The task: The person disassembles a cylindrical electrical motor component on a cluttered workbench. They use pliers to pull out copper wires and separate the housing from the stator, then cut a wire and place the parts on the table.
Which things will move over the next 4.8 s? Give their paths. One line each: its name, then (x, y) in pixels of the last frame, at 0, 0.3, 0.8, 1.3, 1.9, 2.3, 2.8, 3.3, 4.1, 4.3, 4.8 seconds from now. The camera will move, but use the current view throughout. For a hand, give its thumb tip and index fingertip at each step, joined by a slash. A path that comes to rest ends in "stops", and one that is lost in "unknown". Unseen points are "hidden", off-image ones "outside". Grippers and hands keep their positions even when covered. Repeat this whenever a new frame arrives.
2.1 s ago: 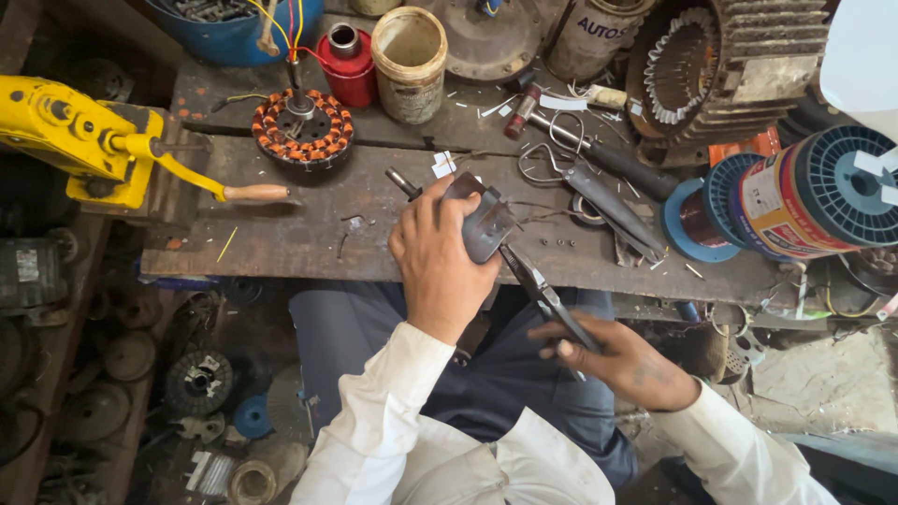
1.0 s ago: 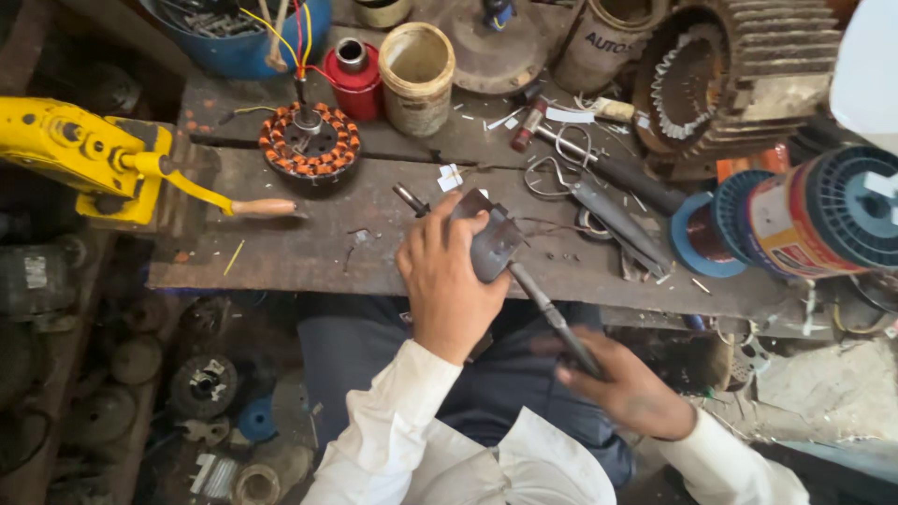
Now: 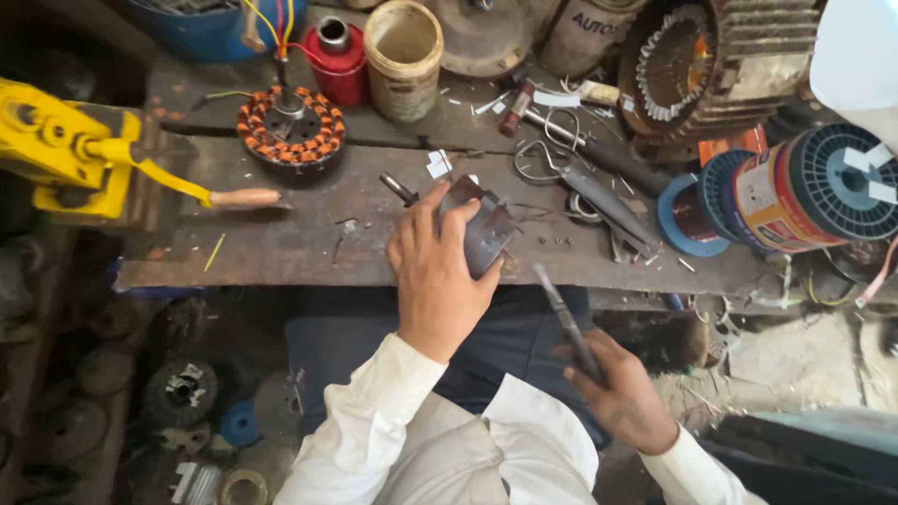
dark cylindrical motor with shaft: (474, 226) (471, 242) (470, 240) (462, 240) (469, 240) (468, 236) stops
black-handled pliers: (564, 314) (613, 281) (616, 260) stops
left hand: (496, 266)/(472, 205) (479, 294)/(469, 217) (473, 295)/(466, 218) (472, 287)/(461, 216) (478, 292)/(465, 217) (479, 290)/(465, 218) (483, 292)/(465, 218) (484, 293)/(466, 222) (484, 292)/(466, 218) (482, 292)/(466, 218) (489, 281)/(474, 209)
right hand: (569, 372)/(563, 348) (615, 330)/(628, 305) (614, 293)/(626, 262) (613, 293)/(627, 263) (535, 276)/(529, 257) (534, 277)/(534, 255) (527, 268)/(520, 255) (526, 276)/(525, 249) (518, 274)/(514, 256) (517, 276)/(515, 256) (507, 253)/(525, 248)

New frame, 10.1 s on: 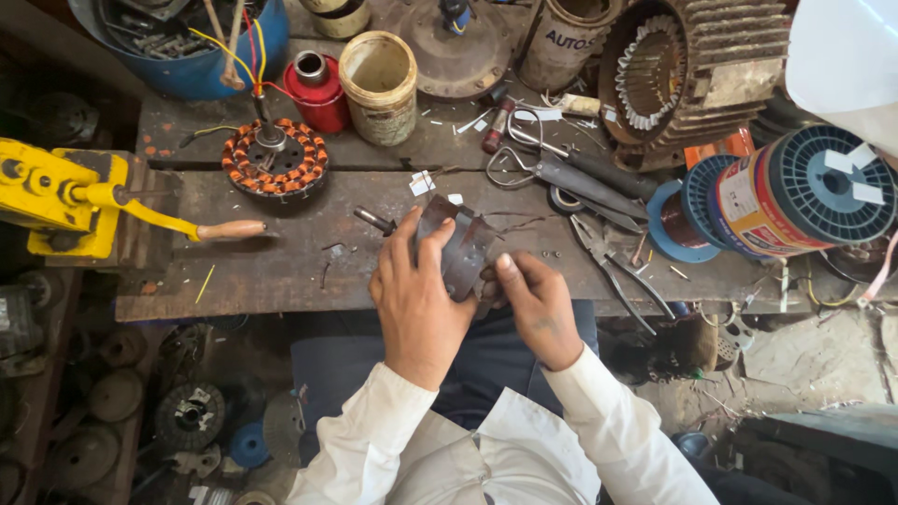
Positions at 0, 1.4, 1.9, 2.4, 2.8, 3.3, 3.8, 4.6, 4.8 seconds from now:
left hand: (474, 295)/(447, 225) (473, 292)/(448, 226) (476, 296)/(450, 227) (473, 292)/(447, 225) (474, 290)/(448, 224) (474, 292)/(449, 225) (476, 292)/(449, 223) (472, 287)/(442, 218) (483, 296)/(428, 220)
right hand: (496, 267)/(490, 269) (496, 275)/(505, 266) (498, 276)/(502, 271) (493, 274)/(500, 267) (489, 274)/(504, 262) (493, 276)/(507, 265) (504, 267)/(511, 264) (534, 267)/(537, 259) (563, 253)/(562, 244)

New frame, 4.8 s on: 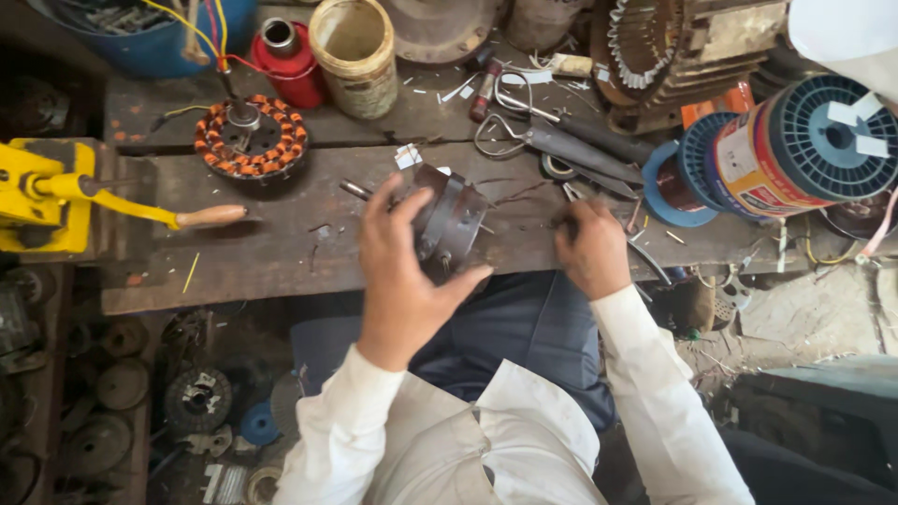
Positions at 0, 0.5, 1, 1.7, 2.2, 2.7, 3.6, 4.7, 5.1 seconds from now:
dark cylindrical motor with shaft: (441, 223) (435, 233) (421, 229) (416, 227) (443, 227) (446, 228) (439, 231) (434, 232) (445, 225)
black-handled pliers: (606, 233) (606, 233) (612, 238) (628, 235) (535, 312) (523, 308) (525, 306) (533, 327) (547, 387)
left hand: (480, 276)/(419, 198) (465, 285)/(370, 241) (445, 268)/(373, 218) (460, 275)/(378, 166) (475, 258)/(451, 173) (473, 259)/(453, 172) (467, 251)/(449, 171) (491, 260)/(495, 191) (493, 259)/(486, 258)
right hand: (561, 228)/(560, 218) (571, 230)/(576, 212) (603, 265)/(628, 257) (647, 268)/(652, 264) (552, 361)/(528, 345) (530, 354)/(524, 366) (536, 356)/(528, 352) (545, 378)/(543, 353) (560, 433)/(554, 397)

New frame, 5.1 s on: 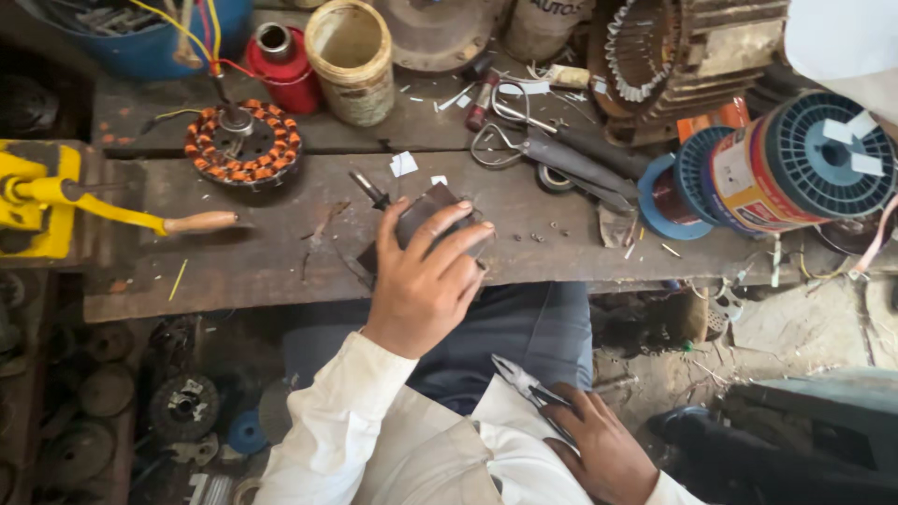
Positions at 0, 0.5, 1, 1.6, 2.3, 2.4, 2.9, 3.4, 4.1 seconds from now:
left hand: (483, 270)/(475, 269) (476, 270)/(474, 269) (459, 282)/(452, 209) (460, 281)/(439, 190) (462, 283)/(438, 191) (465, 284)/(439, 193) (466, 288)/(438, 190) (468, 290)/(439, 197) (464, 288)/(438, 198)
right hand: (551, 444)/(546, 407) (515, 341)/(510, 324) (496, 284)/(484, 260) (510, 277)/(504, 261) (512, 271)/(509, 252) (511, 277)/(511, 256) (505, 283)/(501, 258) (492, 287)/(498, 263) (498, 294)/(493, 270)

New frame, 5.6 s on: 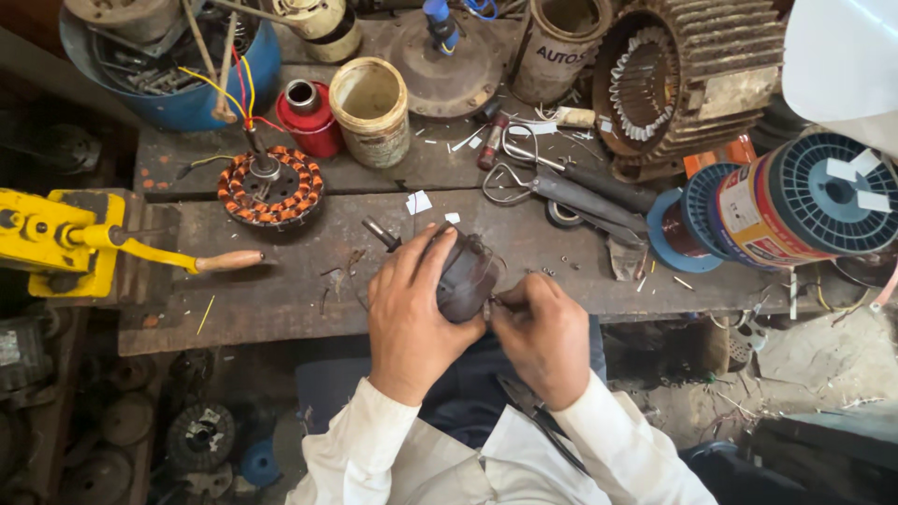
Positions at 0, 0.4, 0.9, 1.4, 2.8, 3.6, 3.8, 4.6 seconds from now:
left hand: (478, 311)/(449, 229) (478, 309)/(452, 226) (480, 310)/(452, 225) (486, 309)/(450, 225) (489, 308)/(448, 224) (491, 310)/(450, 225) (485, 310)/(451, 224) (452, 331)/(391, 266)
right hand: (496, 306)/(510, 295) (499, 307)/(506, 297) (497, 305)/(504, 296) (499, 310)/(498, 302) (502, 304)/(505, 298) (497, 295)/(497, 287) (504, 299)/(508, 296) (583, 268)/(575, 260)

